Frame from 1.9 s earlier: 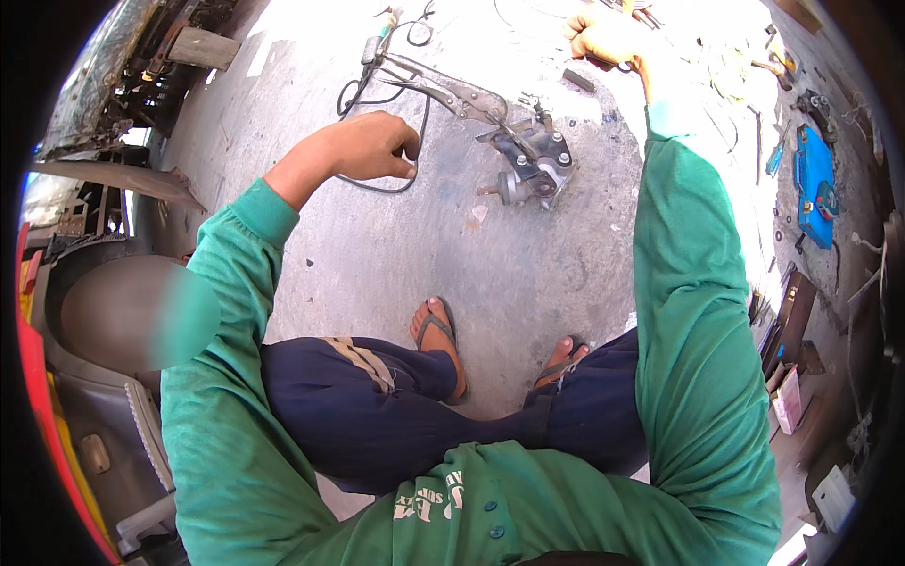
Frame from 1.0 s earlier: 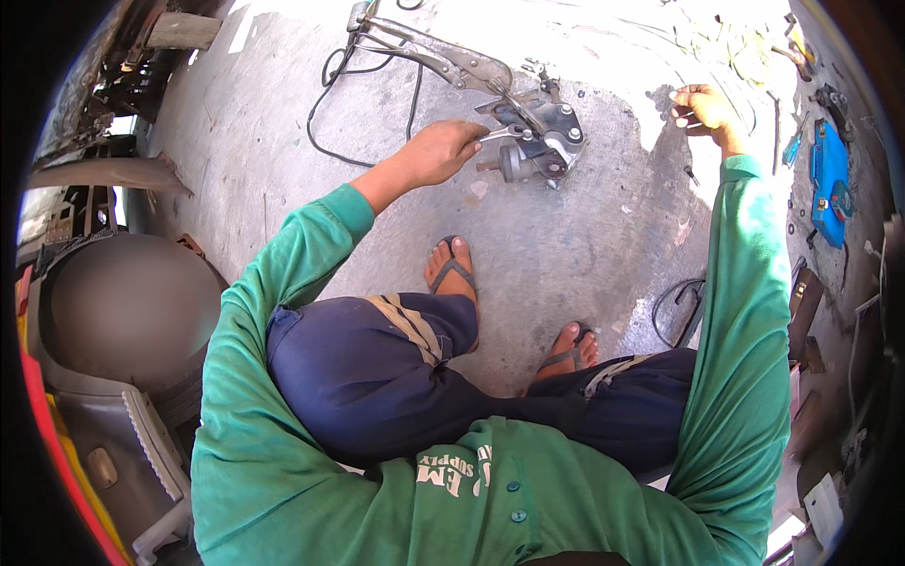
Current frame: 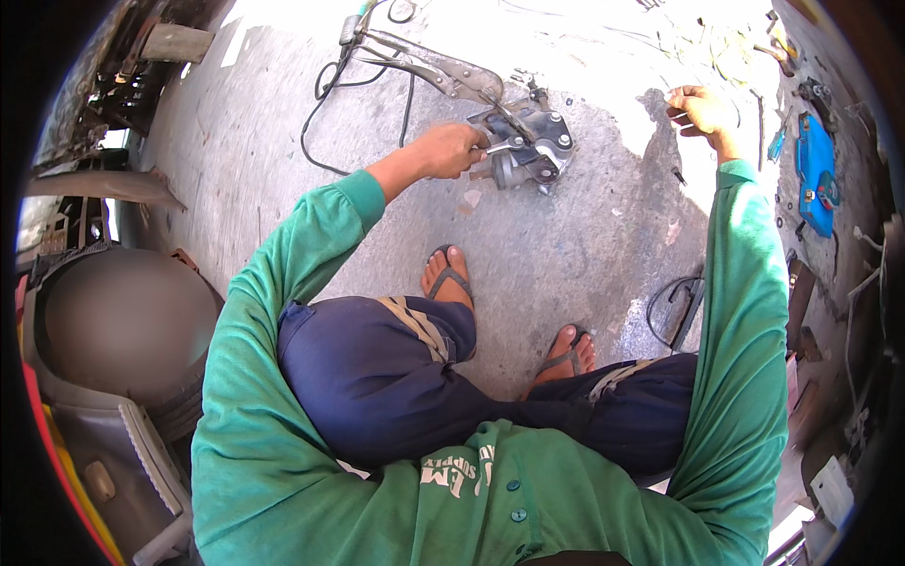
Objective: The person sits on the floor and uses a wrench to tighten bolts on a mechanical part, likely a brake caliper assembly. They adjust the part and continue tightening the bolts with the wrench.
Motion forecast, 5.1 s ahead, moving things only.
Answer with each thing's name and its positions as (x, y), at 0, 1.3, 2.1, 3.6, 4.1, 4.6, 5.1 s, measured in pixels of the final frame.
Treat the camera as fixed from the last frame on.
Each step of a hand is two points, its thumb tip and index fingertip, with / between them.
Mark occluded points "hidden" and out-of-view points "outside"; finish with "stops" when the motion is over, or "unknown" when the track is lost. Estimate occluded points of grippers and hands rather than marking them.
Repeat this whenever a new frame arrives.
silver combination wrench: (492, 149) (489, 135) (499, 188) (488, 145) (489, 148) (486, 170) (487, 143)
left hand: (489, 155)/(487, 151) (479, 140)/(478, 133) (501, 196)/(499, 184) (459, 160)/(492, 133) (465, 159)/(491, 129) (474, 187)/(492, 155) (455, 154)/(488, 127)

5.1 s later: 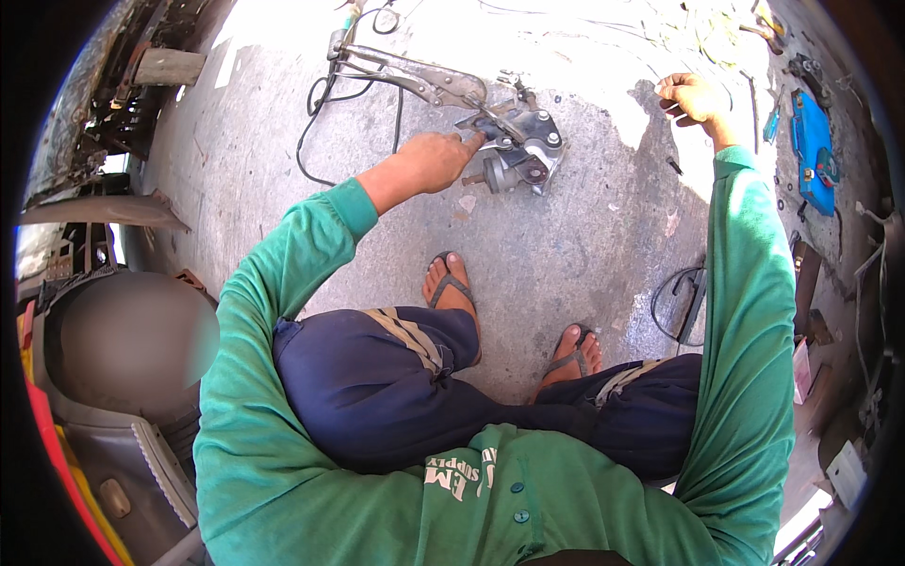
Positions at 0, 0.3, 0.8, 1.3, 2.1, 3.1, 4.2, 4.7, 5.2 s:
silver combination wrench: (478, 147) (518, 181) (476, 159) (488, 183) (477, 156) (476, 166) (475, 139) (485, 156) (492, 184)
left hand: (447, 161)/(479, 131) (524, 192)/(523, 181) (448, 174)/(479, 139) (485, 190)/(492, 160) (450, 174)/(477, 138) (458, 183)/(480, 137) (446, 156)/(485, 125) (461, 175)/(486, 137) (484, 200)/(496, 163)

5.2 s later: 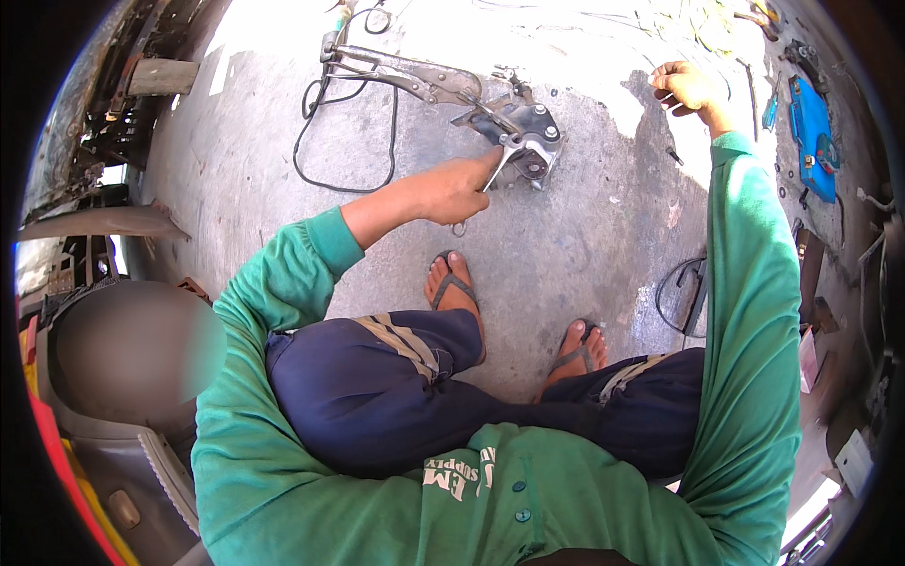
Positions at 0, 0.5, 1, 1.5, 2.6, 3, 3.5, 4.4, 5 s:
silver combination wrench: (489, 181) (474, 152) (507, 183) (474, 153) (475, 161) (510, 180) (462, 167) (481, 174) (464, 158)
left hand: (482, 198)/(493, 160) (445, 170)/(477, 135) (513, 202)/(510, 173) (443, 171)/(475, 136) (441, 181)/(472, 146) (524, 187)/(518, 191) (453, 190)/(443, 190) (484, 190)/(471, 201) (455, 171)/(444, 166)

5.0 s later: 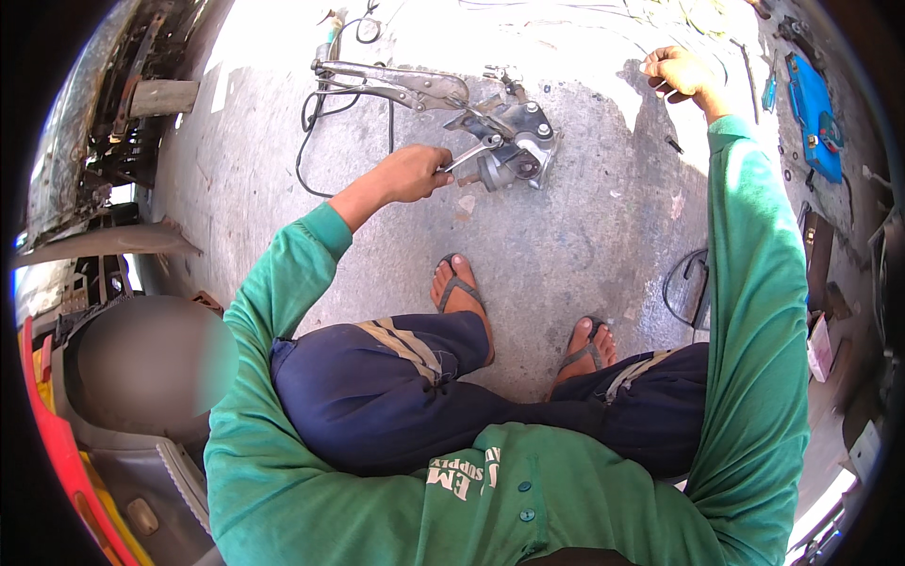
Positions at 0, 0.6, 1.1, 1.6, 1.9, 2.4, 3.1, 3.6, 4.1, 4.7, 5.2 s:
silver combination wrench: (460, 161) (485, 180) (463, 159) (461, 162) (477, 179) (457, 170) (497, 180) (464, 166) (455, 159) (455, 159) (481, 185)
left hand: (451, 174)/(441, 170) (486, 196)/(475, 204) (454, 175)/(444, 174) (454, 178)/(445, 180) (487, 186)/(479, 195) (457, 189)/(447, 191) (499, 180)/(500, 192) (459, 182)/(454, 183) (442, 171)/(440, 166) (445, 172)/(441, 160) (491, 194)/(487, 197)
right hand: (645, 64)/(644, 68) (632, 65)/(639, 68) (644, 64)/(646, 68) (645, 65)/(649, 69) (641, 63)/(645, 68) (641, 61)/(644, 65) (633, 73)/(637, 79) (639, 70)/(646, 73) (645, 67)/(654, 75) (629, 73)/(634, 75) (632, 72)/(640, 76)

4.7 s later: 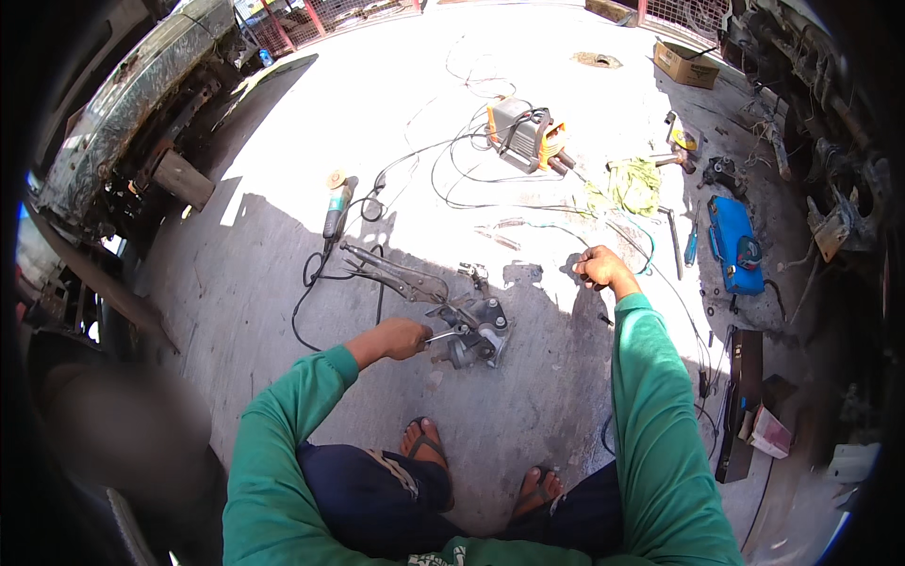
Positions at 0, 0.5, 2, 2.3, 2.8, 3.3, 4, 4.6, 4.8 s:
silver combination wrench: (436, 338) (455, 361) (434, 341) (440, 335) (447, 352) (440, 332) (472, 360) (440, 336) (443, 348)
left hand: (427, 348)/(424, 338) (462, 368)/(458, 371) (423, 353)/(431, 334) (427, 350)/(438, 329) (445, 369)/(450, 343) (423, 344)/(443, 319) (476, 366)/(477, 358) (425, 349)/(441, 328) (442, 358)/(448, 344)

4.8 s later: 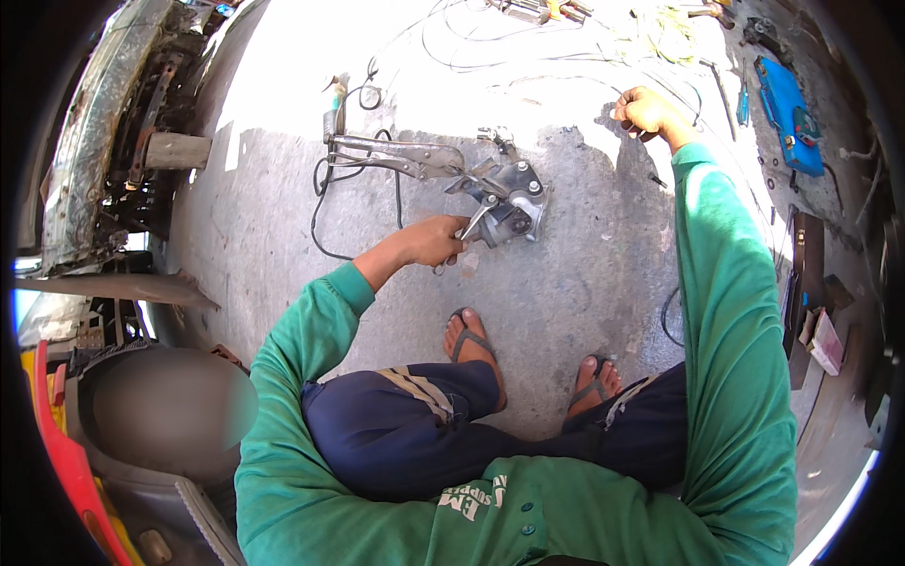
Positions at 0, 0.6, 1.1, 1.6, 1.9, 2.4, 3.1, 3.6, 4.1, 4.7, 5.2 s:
silver combination wrench: (468, 229) (459, 231) (497, 238) (461, 228) (463, 220) (487, 242) (479, 238) (456, 233) (458, 220) (474, 231) (484, 228)
left hand: (467, 241)/(473, 223) (451, 246)/(460, 219) (497, 240)/(497, 234) (456, 243)/(461, 223) (453, 235)/(460, 213) (495, 253)/(493, 249) (484, 240)/(482, 219) (452, 250)/(459, 213) (445, 237)/(462, 215) (469, 248)/(468, 236) (474, 254)/(470, 236)
right hand: (612, 113)/(618, 116) (613, 113)/(614, 114) (614, 114)/(620, 116) (616, 111)/(620, 114) (615, 113)/(619, 114) (610, 113)/(616, 116) (615, 114)/(619, 114) (618, 109)/(621, 111) (616, 112)/(621, 115) (616, 114)/(620, 115) (633, 118)/(637, 122)

